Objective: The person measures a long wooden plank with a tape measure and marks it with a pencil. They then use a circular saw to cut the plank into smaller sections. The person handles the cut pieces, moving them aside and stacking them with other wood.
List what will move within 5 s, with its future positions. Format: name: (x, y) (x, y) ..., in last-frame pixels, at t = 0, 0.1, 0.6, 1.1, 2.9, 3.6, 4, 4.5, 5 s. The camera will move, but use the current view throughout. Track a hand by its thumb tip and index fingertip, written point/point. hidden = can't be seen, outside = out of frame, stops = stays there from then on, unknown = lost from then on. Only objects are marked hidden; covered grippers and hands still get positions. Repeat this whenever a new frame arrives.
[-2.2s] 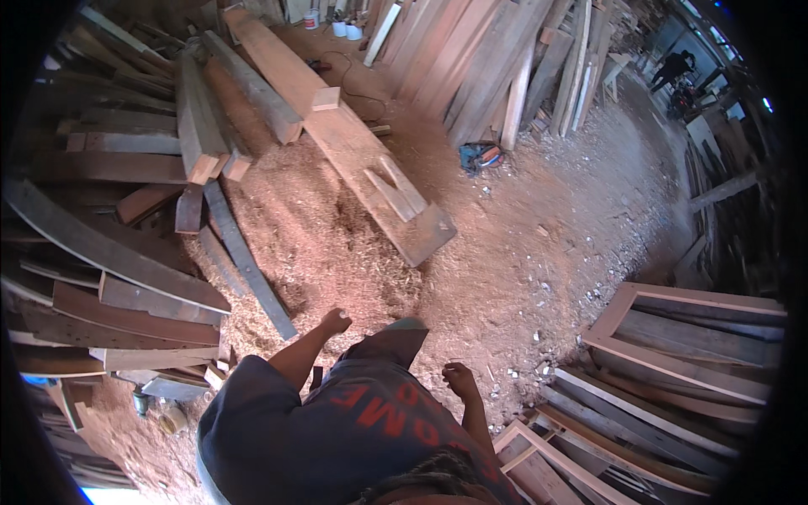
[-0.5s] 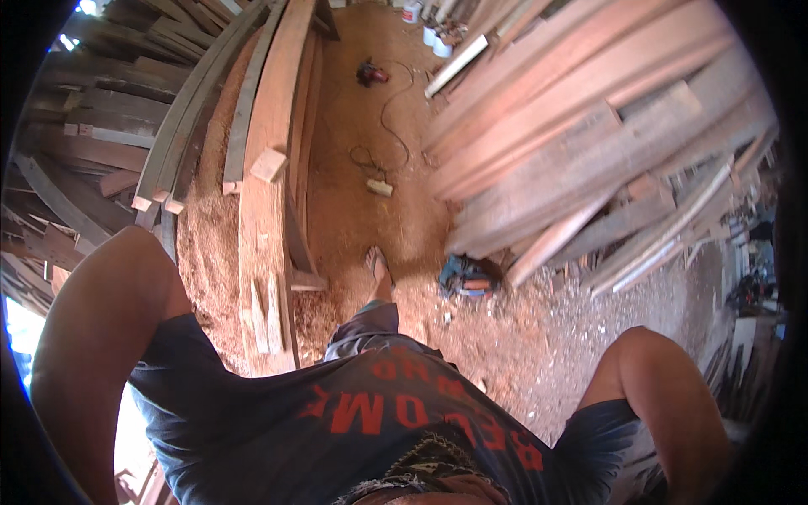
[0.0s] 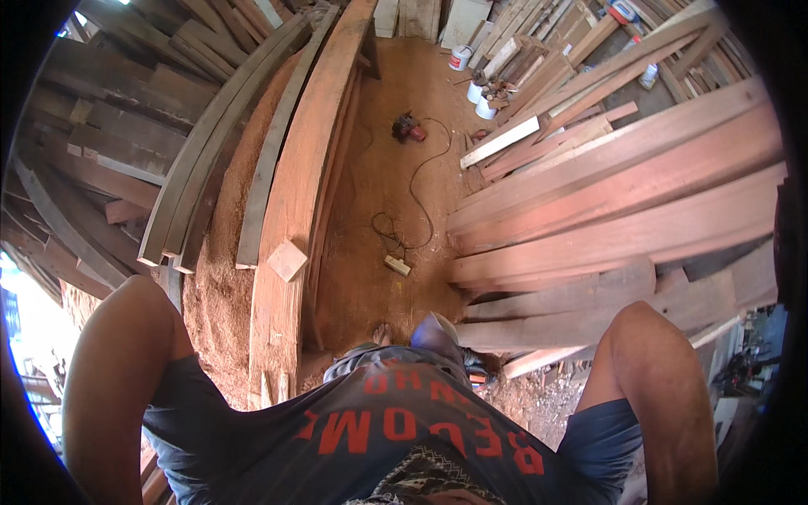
long grey wooden beam: (274, 129) (274, 129) (274, 129) (274, 129) (274, 129) (301, 86) (305, 84) (294, 91) (293, 83)

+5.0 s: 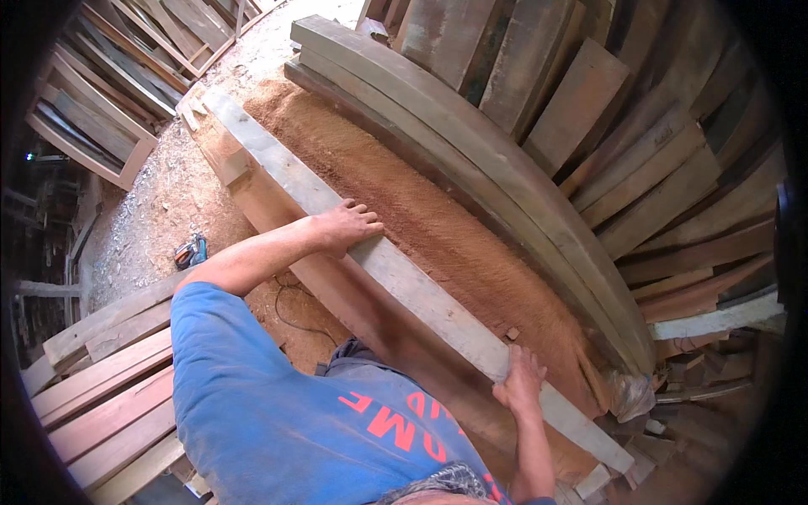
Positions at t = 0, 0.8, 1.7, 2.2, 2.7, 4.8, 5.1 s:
long grey wooden beam: (417, 290) (336, 294) (329, 290) (533, 454) stops
red and grey circular saw: hidden hidden hidden hidden hidden (401, 388) (413, 444)
yellow and black tape measure: hidden (260, 150) (278, 149) (288, 149) (345, 163) hidden hidden
left hand: (351, 247)/(379, 230) (302, 268)/(325, 256) (288, 153)/(286, 146) (283, 138)/(285, 151) (332, 166)/(335, 152) (498, 427)/(527, 420) (497, 428)/(527, 423)
right hand: (504, 384)/(513, 351) (414, 393)/(436, 352) (404, 383)/(421, 338) (396, 377)/(410, 331) (369, 354)/(410, 322) (383, 376)/(390, 374) (404, 433)/(409, 429)

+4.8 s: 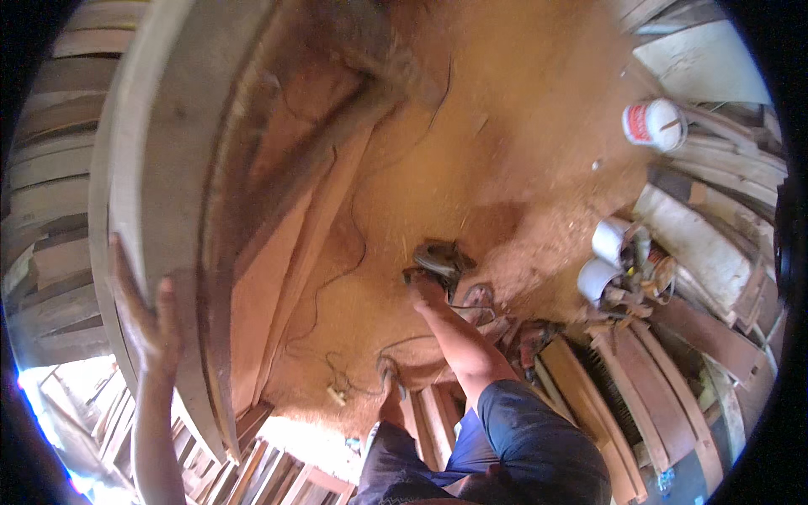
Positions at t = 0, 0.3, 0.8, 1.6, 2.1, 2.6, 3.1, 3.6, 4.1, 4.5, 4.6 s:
red and grey circular saw: (436, 265) (496, 280) (581, 271) hidden hidden hidden hidden hidden hidden hidden hidden
left hand: (162, 278)/(116, 240) (184, 262)/(128, 219) (200, 269)/(138, 220) (143, 143)/(143, 155) (170, 119)/(170, 148) (175, 123)/(174, 153) (174, 122)/(173, 151) (177, 125)/(177, 155) (180, 127)/(178, 159) stops
right hand: (417, 291)/(420, 278) (468, 298)/(475, 277) (572, 281)/(583, 267) unknown

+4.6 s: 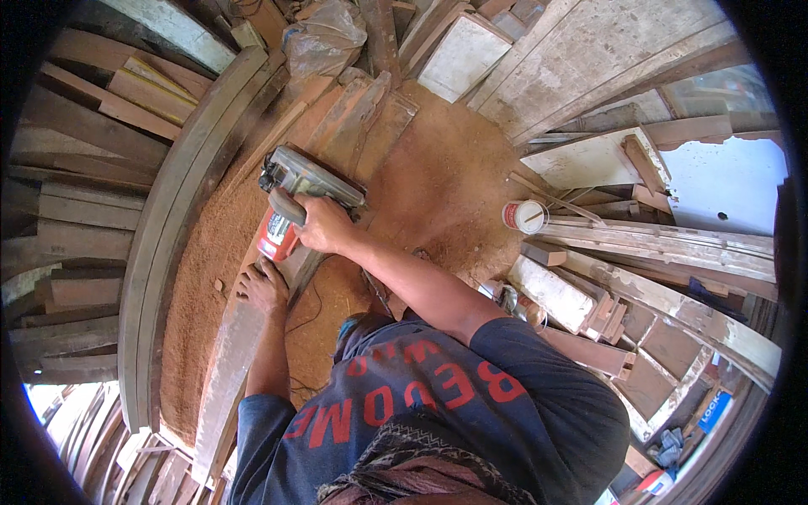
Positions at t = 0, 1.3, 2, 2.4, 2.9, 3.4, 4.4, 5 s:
long grey wooden beam: (258, 297) (258, 297) (258, 297) (258, 297) (258, 297) (258, 297) (228, 401) (236, 412)
red and grey circular saw: (303, 202) (462, 178) (435, 187) stops
left hand: (264, 259)/(252, 267) (207, 303)/(193, 302) (238, 295)/(223, 297) (270, 259)/(252, 262) (321, 381)/(307, 376) (285, 429)/(287, 428) (213, 435)/(228, 424) (217, 438)/(240, 443)
right hand: (297, 225)/(294, 206) (443, 186)/(445, 185) (416, 231)/(413, 223) (426, 275)/(422, 269) (354, 316)/(342, 305) (266, 381)/(252, 374) (242, 399)/(209, 387) (233, 407)/(219, 386)

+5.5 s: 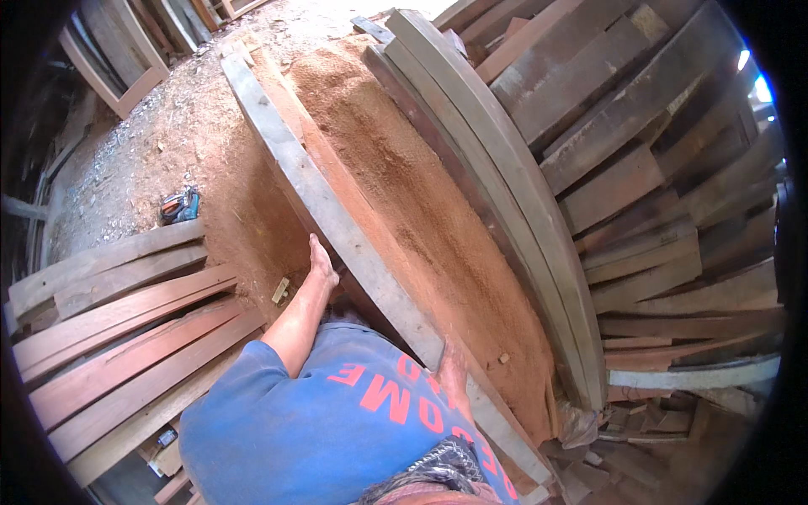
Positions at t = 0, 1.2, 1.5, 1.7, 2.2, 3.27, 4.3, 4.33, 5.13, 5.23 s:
long grey wooden beam: (376, 284) (452, 379) (471, 383) (472, 378) (464, 382) (526, 445) stops
red and grey circular saw: (453, 451) (453, 451) (453, 451) (453, 451) (453, 451) (453, 451) (448, 467) (448, 471) outside outside
left hand: (313, 231)/(337, 232) (401, 338)/(396, 347) (438, 375)/(476, 338) (433, 368)/(474, 336) (424, 376)/(462, 342) (538, 468)/(553, 455) (536, 464)/(547, 454) (536, 465)/(547, 455) (542, 463)/(553, 452) (545, 462)/(551, 450)
right hand: (424, 369)/(450, 337) (479, 421)/(478, 395) (486, 411)/(493, 386) (475, 415)/(505, 384) (466, 412)/(494, 388) (416, 468)/(420, 462) (447, 466)/(450, 462) (449, 470)/(452, 466) outside outside

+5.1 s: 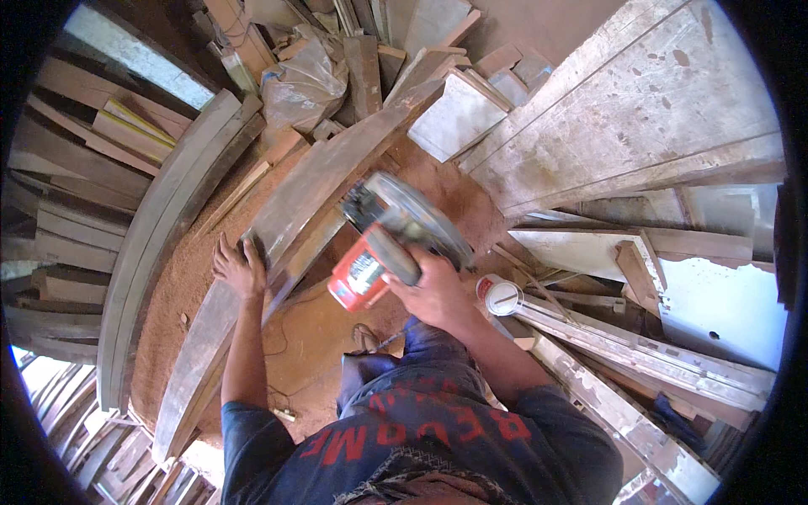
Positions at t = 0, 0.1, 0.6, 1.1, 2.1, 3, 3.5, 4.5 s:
red and grey circular saw: (394, 240) (384, 222) (375, 209) (370, 209) (347, 201) (322, 175) (462, 275) (457, 198)
left hand: (249, 241)/(224, 234) (252, 231)/(233, 229) (245, 233)/(235, 237) (244, 233)/(234, 238) (257, 230)/(244, 236) (259, 228)/(245, 235) (267, 219)/(250, 223) (207, 254)/(198, 251)
right hand: (389, 278)/(398, 253) (370, 261)/(377, 235) (340, 269)/(348, 240) (337, 266)/(343, 238) (329, 239)/(338, 212) (311, 199)/(311, 173) (450, 300)/(464, 284) (432, 209)/(433, 203)

